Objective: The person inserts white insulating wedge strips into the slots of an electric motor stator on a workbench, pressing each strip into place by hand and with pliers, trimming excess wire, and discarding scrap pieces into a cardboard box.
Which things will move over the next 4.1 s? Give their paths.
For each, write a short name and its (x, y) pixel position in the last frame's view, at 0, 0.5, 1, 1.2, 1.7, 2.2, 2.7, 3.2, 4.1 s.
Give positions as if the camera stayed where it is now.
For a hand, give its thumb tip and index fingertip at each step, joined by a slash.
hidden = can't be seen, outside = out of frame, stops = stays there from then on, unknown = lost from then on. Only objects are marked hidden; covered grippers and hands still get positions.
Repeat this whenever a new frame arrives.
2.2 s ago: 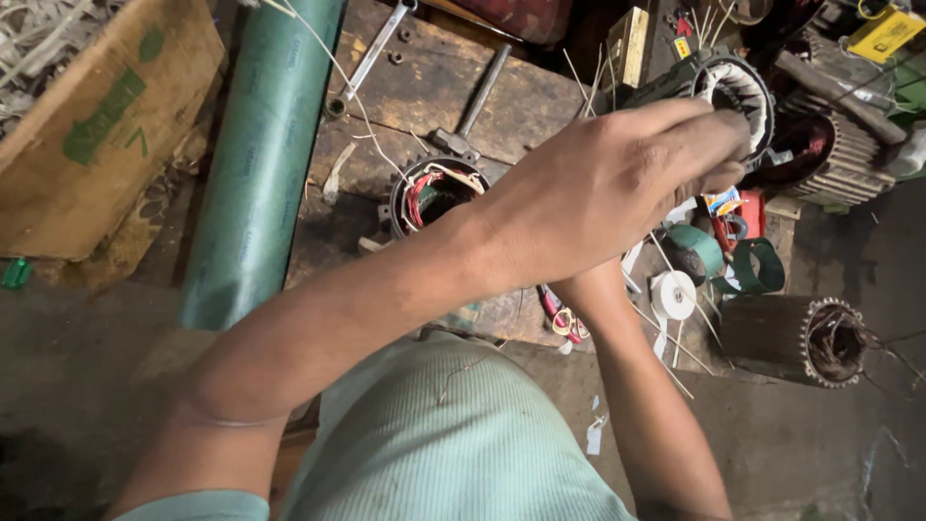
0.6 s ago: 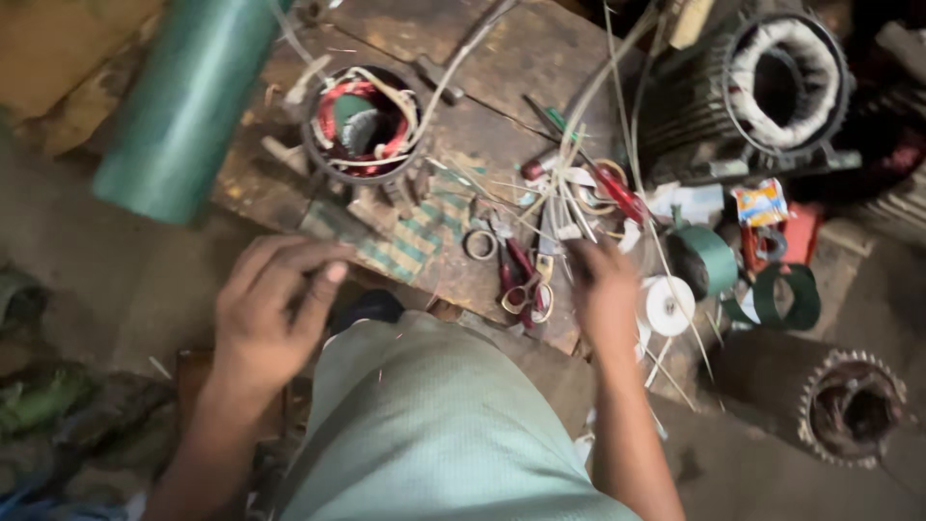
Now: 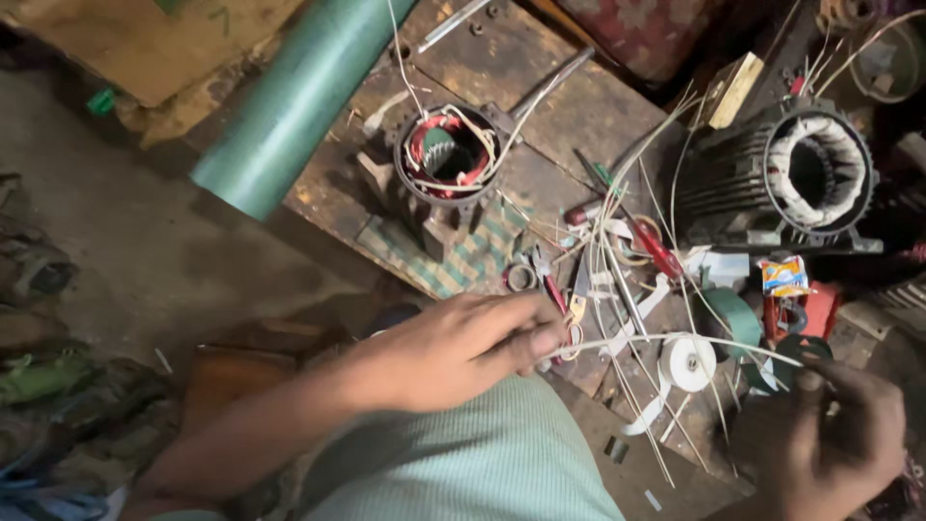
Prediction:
white insulating sleeve piece: (651, 337) (463, 190) (436, 89) (443, 98) (477, 115) (511, 150) (535, 167) (523, 202) (505, 253)
long white sleeve length: (774, 356) (619, 96) (585, 45) (584, 40) (615, 68) (653, 122) (671, 174) (702, 228) (820, 289)
brass-handled scissors: (577, 304) (577, 304) (577, 304) (577, 304) (577, 304) (577, 304) (577, 304) (577, 304) (602, 418)
left hand: (548, 347)/(549, 326) (444, 194)/(444, 180) (383, 83)/(378, 70) (409, 93)/(411, 85) (430, 132)/(445, 113) (414, 141)/(439, 119) (451, 142)/(467, 113) (623, 277)/(626, 260) (620, 298)/(616, 283)
right hand: (808, 385)/(813, 379) (496, 237)/(494, 193) (498, 95)/(489, 73) (493, 89)/(482, 70) (515, 133)/(514, 112) (603, 187)/(611, 172) (592, 215)/(603, 204) (585, 343)/(600, 343) (591, 427)/(597, 423)

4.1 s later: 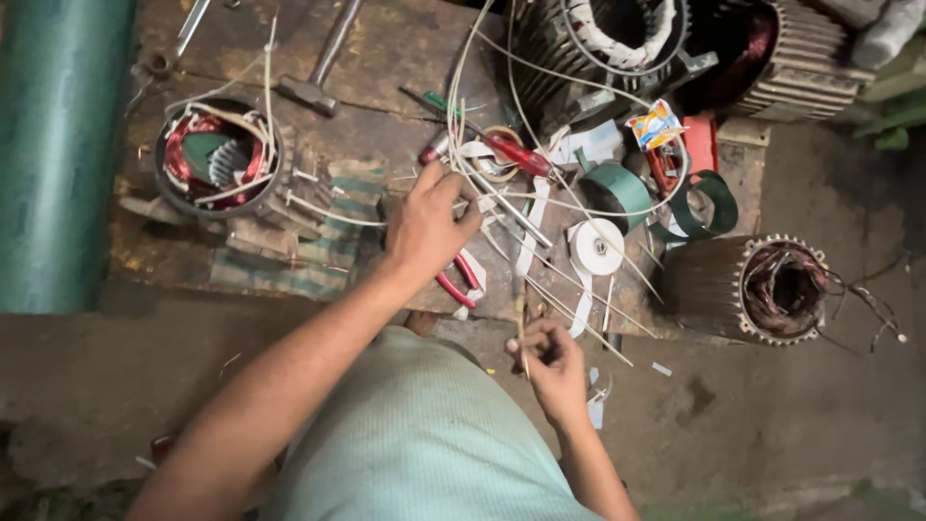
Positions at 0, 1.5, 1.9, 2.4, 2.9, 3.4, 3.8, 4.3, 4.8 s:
white insulating sleeve piece: (340, 217) hidden outside outside (277, 34) (488, 177) (450, 116) (446, 142) (468, 173)
long white sleeve length: (658, 116) (587, 85) stops
brass-handled scissors: (521, 330) (466, 233) (394, 203) stops
left hand: (477, 210)/(466, 198) (169, 100)/(129, 77) (155, 97)/(137, 92) (179, 118)/(166, 110) (131, 81)/(115, 76) outside (168, 222)/(180, 215) (177, 218)/(190, 214) (135, 221)/(209, 157)
right hand: (513, 343)/(523, 336) (480, 246)/(472, 233) (187, 121)/(202, 88) (198, 86)/(216, 90) (698, 73)/(664, 50) (388, 197)/(401, 164) (297, 202)/(319, 180) (293, 197)/(320, 180) (302, 227)/(302, 209)

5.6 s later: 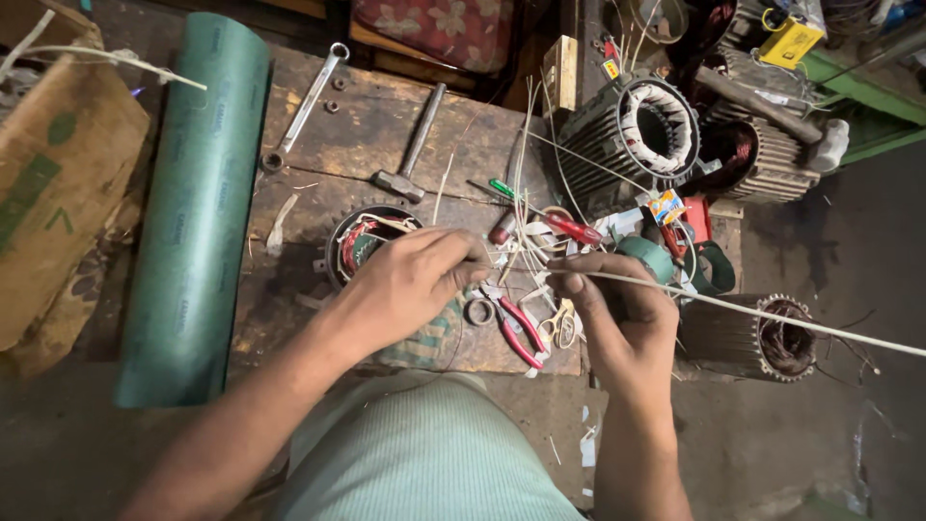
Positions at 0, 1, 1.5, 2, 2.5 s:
white insulating sleeve piece: (738, 308) (670, 178) (678, 194) (639, 178) (513, 159)
left hand: (484, 273)/(473, 260) (464, 262)/(461, 243) (436, 244)/(436, 228) (427, 230)/(437, 211) (404, 235)/(424, 207)
right hand: (572, 280)/(569, 266) (542, 239)/(536, 219) (570, 208)/(594, 212) (548, 193)/(556, 176) (510, 201)/(512, 157)

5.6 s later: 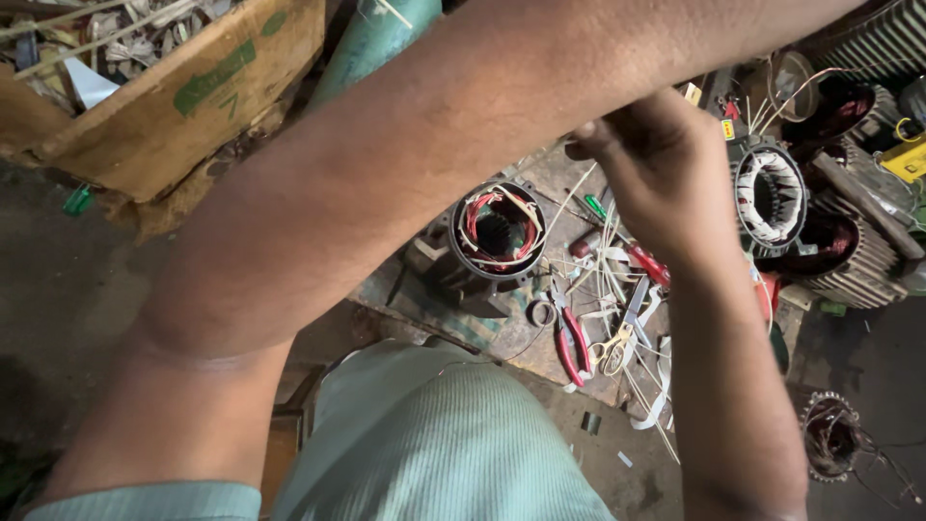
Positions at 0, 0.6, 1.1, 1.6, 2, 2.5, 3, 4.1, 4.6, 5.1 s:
white insulating sleeve piece: (572, 195) (553, 221) (512, 226) (472, 230) (440, 233) stops
right hand: (573, 130)/(580, 115) (545, 155)/(558, 143) (591, 311)/(574, 279) (652, 240)/(627, 242) (692, 315)/(695, 298) (560, 335)/(559, 327) (551, 308)/(549, 309) (559, 278)/(560, 262) (552, 279)/(551, 265) (540, 261)/(529, 261)

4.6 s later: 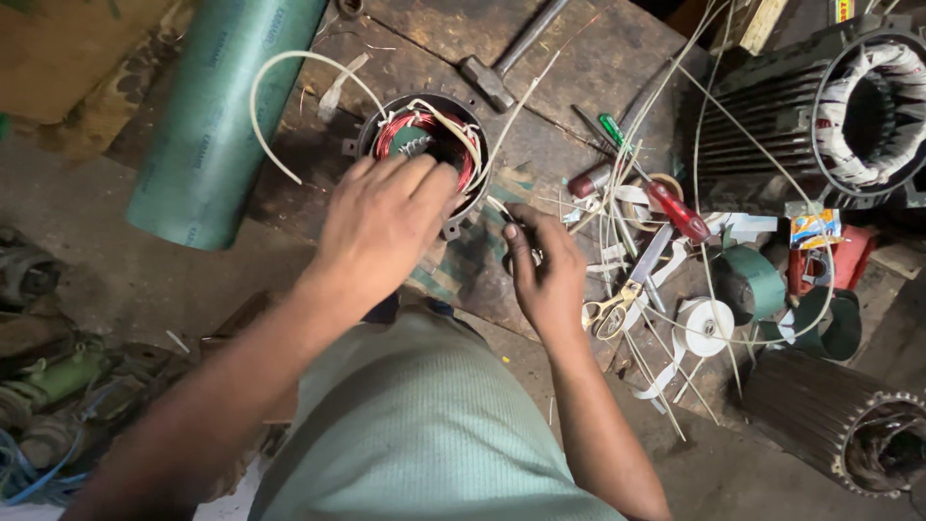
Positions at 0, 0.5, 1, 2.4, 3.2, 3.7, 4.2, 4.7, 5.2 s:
sleeved copper lead wire: (517, 111) (517, 111) (517, 111) (517, 111) (517, 111) (517, 111) (531, 135) (547, 160) (537, 126)
left hand: (448, 206)/(441, 199) (464, 197)/(466, 194) (456, 194)/(462, 182) (404, 208)/(404, 193) (438, 111)/(461, 100) (424, 117)/(458, 116) (532, 172)/(537, 163) (461, 186)/(474, 157) (469, 139)/(473, 112)
right hand: (512, 228)/(514, 209) (507, 202)/(496, 202) (506, 192)/(501, 197) (692, 255)/(680, 259) (656, 262)/(643, 266) (633, 256)/(630, 261) (679, 272)/(685, 248) (605, 274)/(613, 246) (607, 179)/(620, 146)

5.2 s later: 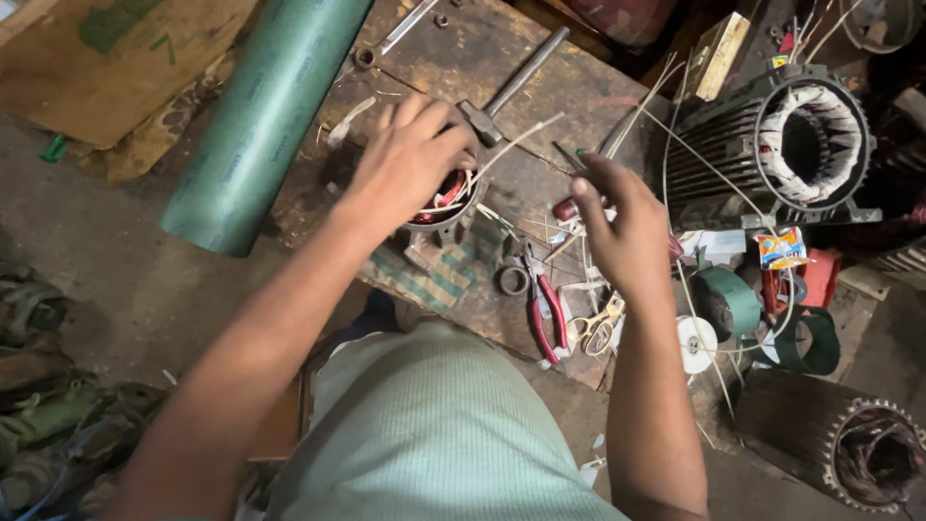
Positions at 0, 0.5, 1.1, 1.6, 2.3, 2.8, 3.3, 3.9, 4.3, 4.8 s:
sleeved copper lead wire: (517, 142) (497, 137) (457, 165) (457, 168) (452, 211) (466, 215) (438, 245) (397, 215) stops
left hand: (460, 156)/(464, 134) (419, 160)/(444, 147) (430, 160)/(436, 141) (438, 154)/(426, 144) (433, 237)/(429, 214) (475, 312)/(476, 284) (464, 356)/(481, 310) (453, 295)/(441, 280) (436, 258)/(424, 244) (420, 231)/(417, 210)
right hand: (577, 184)/(587, 159) (512, 118)/(530, 81) (458, 134)/(470, 125) (450, 143)/(459, 134) (476, 150)/(495, 135) (482, 298)/(491, 259) (496, 371)/(499, 344) (501, 300)/(495, 283) (486, 268)/(489, 255) (484, 222)/(495, 201)

